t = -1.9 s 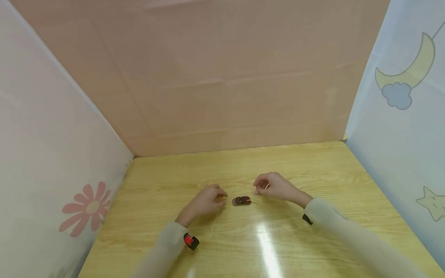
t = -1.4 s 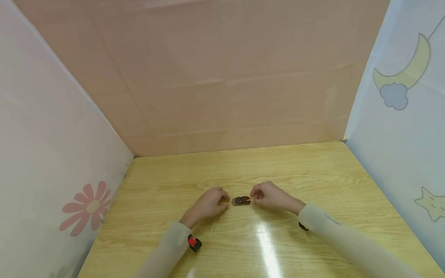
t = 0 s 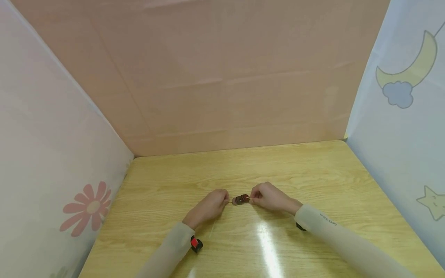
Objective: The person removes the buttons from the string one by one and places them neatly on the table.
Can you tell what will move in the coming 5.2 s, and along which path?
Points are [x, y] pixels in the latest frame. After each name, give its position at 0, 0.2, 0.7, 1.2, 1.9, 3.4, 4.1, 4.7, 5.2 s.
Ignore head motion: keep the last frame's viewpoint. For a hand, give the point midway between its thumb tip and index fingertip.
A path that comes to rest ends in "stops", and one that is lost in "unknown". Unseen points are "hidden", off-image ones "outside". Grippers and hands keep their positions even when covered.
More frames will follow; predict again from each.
yellow string with threaded buttons: [243, 199] [243, 200] [241, 199] [238, 197] [238, 190] [239, 189] [242, 190] stops
pinkish-brown button: [234, 202] [233, 201] [234, 199] [233, 197] [233, 189] [233, 189] [236, 192] stops
left hand: [232, 204] [232, 204] [231, 202] [232, 195] [234, 190] [234, 191] [239, 194] [241, 195] [242, 197]
right hand: [255, 204] [254, 203] [254, 200] [252, 198] [249, 192] [239, 194] stops

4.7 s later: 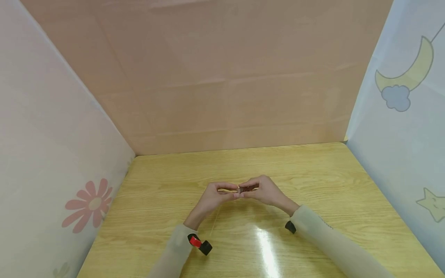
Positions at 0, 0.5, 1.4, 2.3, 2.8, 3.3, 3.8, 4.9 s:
pinkish-brown button: [238, 190] [238, 190] [235, 190] [229, 188] [222, 188] [215, 187] [208, 189] [207, 191]
left hand: [243, 194] [244, 196] [241, 194] [234, 192] [227, 191] [219, 189] [212, 192] [212, 195]

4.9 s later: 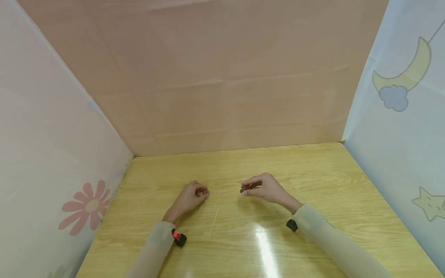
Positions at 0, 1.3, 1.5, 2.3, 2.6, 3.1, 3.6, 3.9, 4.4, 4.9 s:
left hand: [210, 195] [219, 187] [224, 187] [234, 185] [238, 188] [242, 190] [241, 189] [241, 190] [237, 190] [234, 190]

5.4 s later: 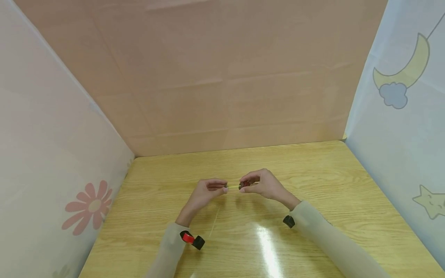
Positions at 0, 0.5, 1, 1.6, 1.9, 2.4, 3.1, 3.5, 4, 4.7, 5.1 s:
dark brown button: [226, 185] [222, 186] [218, 185] [210, 185] [205, 186] [190, 188] [195, 191] stops
left hand: [231, 188] [228, 189] [223, 189] [214, 189] [209, 189] [193, 191] [199, 194] [202, 194] [202, 195] [217, 186] [232, 187]

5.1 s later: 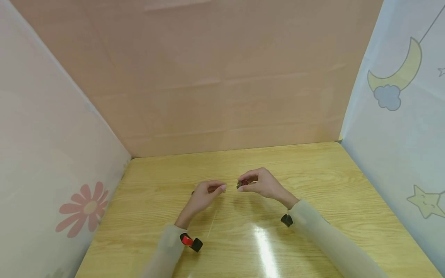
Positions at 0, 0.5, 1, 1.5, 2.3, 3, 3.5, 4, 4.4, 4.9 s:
dark brown button: hidden hidden [238, 183] [239, 183] [237, 184] [235, 184] [233, 184] [226, 183] [220, 182] [216, 182]
left hand: [229, 188] [240, 188] [242, 188] [242, 188] [241, 188] [240, 187] [240, 186] [231, 185] [225, 185] [221, 184]

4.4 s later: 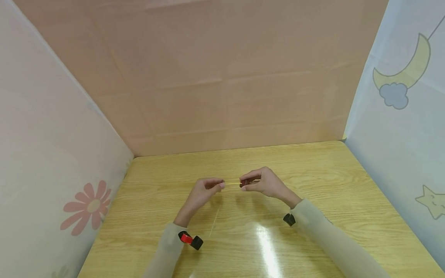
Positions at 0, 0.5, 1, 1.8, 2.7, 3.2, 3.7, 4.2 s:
dark brown button: [222, 181] [218, 181] [209, 181] [191, 188] [188, 191] [188, 191] [188, 191] hidden
left hand: [227, 185] [223, 184] [212, 183] [195, 191] [193, 193] [193, 194] [192, 193] [198, 184]

